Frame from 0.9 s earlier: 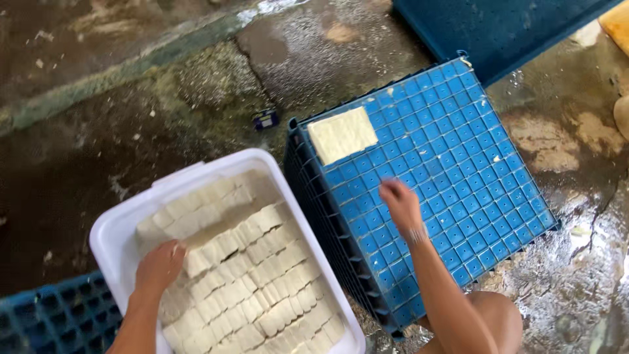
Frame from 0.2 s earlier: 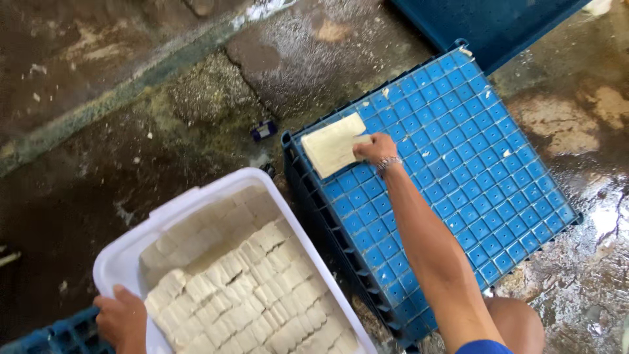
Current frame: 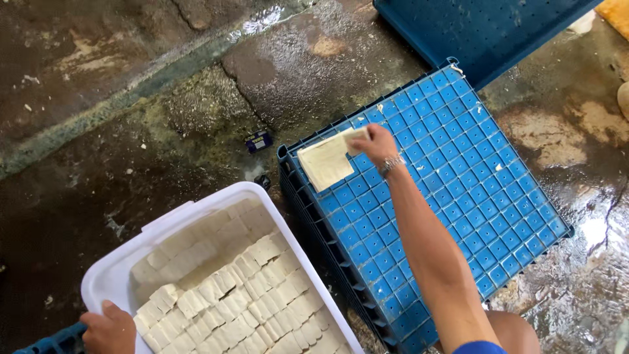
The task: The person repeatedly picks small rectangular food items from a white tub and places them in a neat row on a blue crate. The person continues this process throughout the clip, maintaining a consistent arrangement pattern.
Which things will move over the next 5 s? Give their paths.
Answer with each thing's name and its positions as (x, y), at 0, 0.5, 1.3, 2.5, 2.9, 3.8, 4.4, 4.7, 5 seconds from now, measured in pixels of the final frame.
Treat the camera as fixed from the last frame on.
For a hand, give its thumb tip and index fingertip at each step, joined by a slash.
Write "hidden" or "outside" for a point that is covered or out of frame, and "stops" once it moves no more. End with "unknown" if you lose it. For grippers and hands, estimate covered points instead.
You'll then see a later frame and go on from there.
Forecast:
stack of white tofu pieces: (342, 149) (334, 157) (326, 167) (324, 159) (317, 176) (269, 201) (202, 269) hidden hidden
left hand: (112, 303)/(100, 325) (111, 305)/(99, 328) (109, 305)/(99, 322) (108, 304)/(96, 323) (108, 303)/(97, 320) (109, 302)/(83, 305) (125, 298)/(103, 298) (125, 297)/(105, 294) (132, 299)/(113, 289)
right hand: (354, 144)/(360, 138) (338, 143)/(353, 137) (329, 170)/(337, 168) (319, 158)/(328, 148) (314, 179)/(317, 171) (277, 195)/(264, 181) (184, 279)/(205, 246) (174, 285)/(177, 261) (186, 270)/(189, 256)

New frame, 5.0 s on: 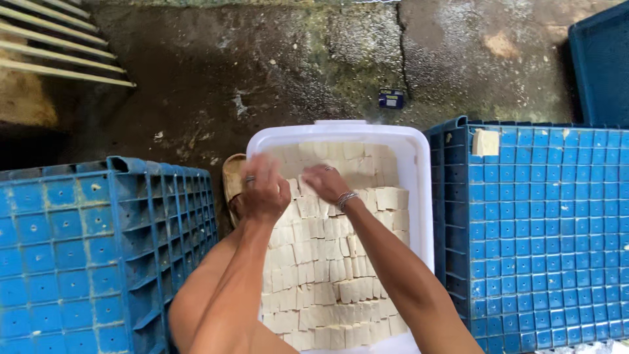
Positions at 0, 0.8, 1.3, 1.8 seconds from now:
small white tofu block: (486, 143) (486, 143) (454, 147) (460, 151)
left hand: (277, 175)/(270, 157) (324, 188)/(317, 180) (331, 195)/(319, 187) (334, 205)/(319, 194)
right hand: (308, 178)/(310, 168) (373, 161)/(369, 150) (454, 150)/(466, 143) (480, 140)/(470, 138)

